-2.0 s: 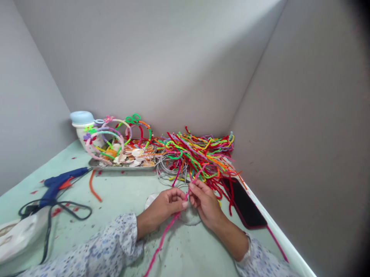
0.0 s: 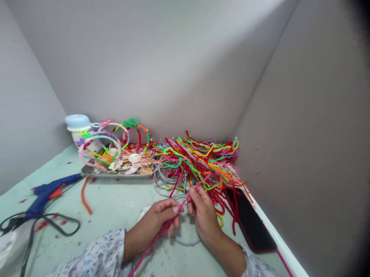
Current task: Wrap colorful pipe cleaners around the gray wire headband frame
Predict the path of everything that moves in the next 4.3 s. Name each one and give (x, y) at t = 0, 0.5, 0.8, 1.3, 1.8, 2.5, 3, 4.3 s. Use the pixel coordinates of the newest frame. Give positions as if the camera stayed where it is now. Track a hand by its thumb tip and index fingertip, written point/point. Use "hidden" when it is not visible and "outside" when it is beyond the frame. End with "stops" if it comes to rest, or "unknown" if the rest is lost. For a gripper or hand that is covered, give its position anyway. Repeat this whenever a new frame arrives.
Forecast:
pink pipe cleaner: (173, 218) (174, 213) (174, 214) (179, 207) (181, 205) (187, 198) (198, 190) (204, 182)
right hand: (191, 188)/(190, 196) (194, 187)/(188, 190) (186, 192)/(184, 197) (192, 188)/(188, 193) (185, 193)/(183, 197) (193, 187)/(189, 188) (190, 190)/(187, 190) (190, 188)/(187, 199)

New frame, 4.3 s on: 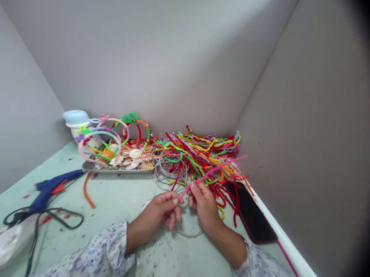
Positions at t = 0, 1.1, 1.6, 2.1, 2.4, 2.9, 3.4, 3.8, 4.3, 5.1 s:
pink pipe cleaner: (205, 176) (206, 174) (202, 169) (198, 160) (196, 161) (199, 160) (197, 158) (197, 159) (223, 168) (218, 166)
left hand: (181, 199)/(182, 204) (187, 209)/(182, 215) (184, 202)/(182, 212) (183, 200)/(183, 214) (183, 202)/(182, 213) (186, 206)/(179, 211) (186, 207)/(180, 213) (187, 208)/(181, 214) (163, 179)/(168, 185) (172, 202)/(170, 203)
right hand: (192, 182)/(189, 193) (199, 179)/(195, 189) (193, 182)/(190, 192) (188, 186)/(188, 197) (189, 185)/(188, 195) (188, 187)/(188, 196) (190, 186)/(188, 191) (190, 186)/(188, 193) (201, 180)/(196, 185) (192, 188)/(189, 191)

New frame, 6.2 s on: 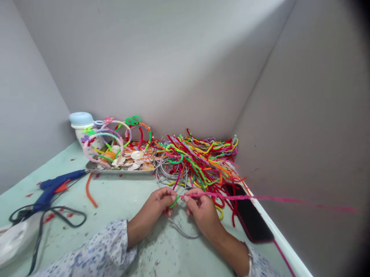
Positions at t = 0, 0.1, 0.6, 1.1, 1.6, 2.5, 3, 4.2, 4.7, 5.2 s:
pink pipe cleaner: (249, 198) (251, 206) (243, 212) (235, 214) (228, 218) (223, 222) (221, 222) (217, 227) (212, 236) (217, 234)
gray wire headband frame with green tips: (184, 218) (184, 218) (183, 218) (184, 219) (184, 218) (184, 212) (184, 212) (185, 205) (189, 196) (191, 197)
left hand: (179, 198)/(177, 199) (178, 198)/(177, 197) (179, 199)/(179, 201) (181, 199)/(182, 201) (181, 199)/(183, 199) (182, 199)/(182, 194) (182, 199)/(183, 194) (182, 199)/(183, 194) (181, 198)/(184, 194) (181, 200)/(187, 197)
right hand: (185, 196)/(186, 197) (184, 196)/(186, 198) (185, 196)/(186, 199) (184, 196)/(186, 198) (185, 197)/(186, 198) (187, 199)/(185, 199) (187, 198)/(186, 199) (187, 201)/(186, 200) (187, 205)/(184, 201) (190, 204)/(186, 201)

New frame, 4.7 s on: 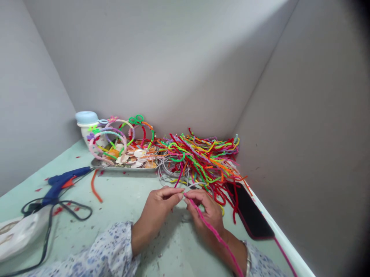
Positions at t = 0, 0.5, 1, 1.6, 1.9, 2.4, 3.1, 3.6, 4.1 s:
pink pipe cleaner: (213, 230) (218, 228) (250, 199) (227, 153) (227, 153) (223, 153) (205, 156) (200, 154) (192, 157)
gray wire headband frame with green tips: (190, 192) (192, 193) (187, 201) (190, 199) (190, 198) (187, 196) (188, 203) (189, 204) (192, 185)
left hand: (183, 194)/(185, 191) (183, 196)/(189, 193) (183, 198)/(196, 199) (185, 197)/(195, 194) (185, 199)/(192, 197) (184, 198)/(192, 202) (184, 206)/(190, 210) (180, 207)/(189, 208) (178, 184)/(180, 188)
right hand: (189, 201)/(186, 196) (192, 200)/(188, 197) (191, 194)/(187, 193) (189, 187)/(189, 191) (189, 188)/(190, 192) (189, 189)/(188, 193) (187, 191)/(187, 202) (186, 190)/(189, 204) (203, 193)/(203, 188)

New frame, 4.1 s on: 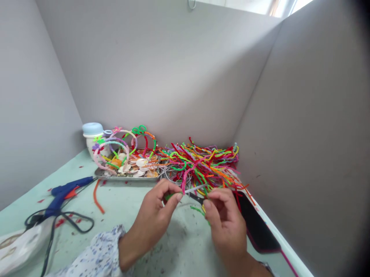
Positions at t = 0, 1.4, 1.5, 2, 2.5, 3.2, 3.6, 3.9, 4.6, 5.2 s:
pink pipe cleaner: (194, 166) (200, 167) (201, 168) (200, 169) (200, 173) (201, 174) (201, 172) (201, 172) (203, 174) (206, 181)
gray wire headband frame with green tips: (194, 194) (203, 200) (202, 200) (200, 197) (195, 196) (196, 195) (194, 195) (194, 195) (192, 189) (192, 192)
left hand: (181, 193)/(182, 197) (190, 213)/(193, 216) (188, 212)/(191, 216) (187, 209)/(189, 214) (181, 211)/(185, 212) (187, 202)/(192, 206) (186, 199)/(192, 201) (185, 200)/(192, 202) (183, 192)/(185, 197) (186, 193)/(186, 198)
right hand: (205, 202)/(205, 197) (200, 204)/(194, 214) (200, 203)/(197, 220) (196, 200)/(197, 218) (192, 199)/(192, 215) (194, 198)/(194, 213) (188, 200)/(189, 208) (188, 202)/(190, 210) (191, 203)/(188, 197) (189, 205)/(183, 203)

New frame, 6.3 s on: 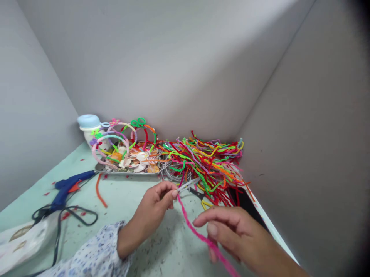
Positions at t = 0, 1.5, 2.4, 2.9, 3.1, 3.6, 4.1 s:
pink pipe cleaner: (199, 235) (190, 258) (183, 249) (184, 250) (185, 252) stops
gray wire headband frame with green tips: (189, 185) (192, 200) (191, 198) (193, 199) stops
left hand: (180, 191)/(179, 195) (186, 204)/(186, 210) (182, 199)/(181, 207) (184, 204)/(184, 210) (184, 203)/(184, 211) (184, 205)/(184, 212) (184, 206)/(184, 215)
right hand: (203, 224)/(192, 225) (194, 203)/(190, 202) (188, 211)/(186, 213) (185, 208)/(184, 214) (185, 206)/(183, 211) (183, 207)/(182, 212) (184, 212)/(185, 222)

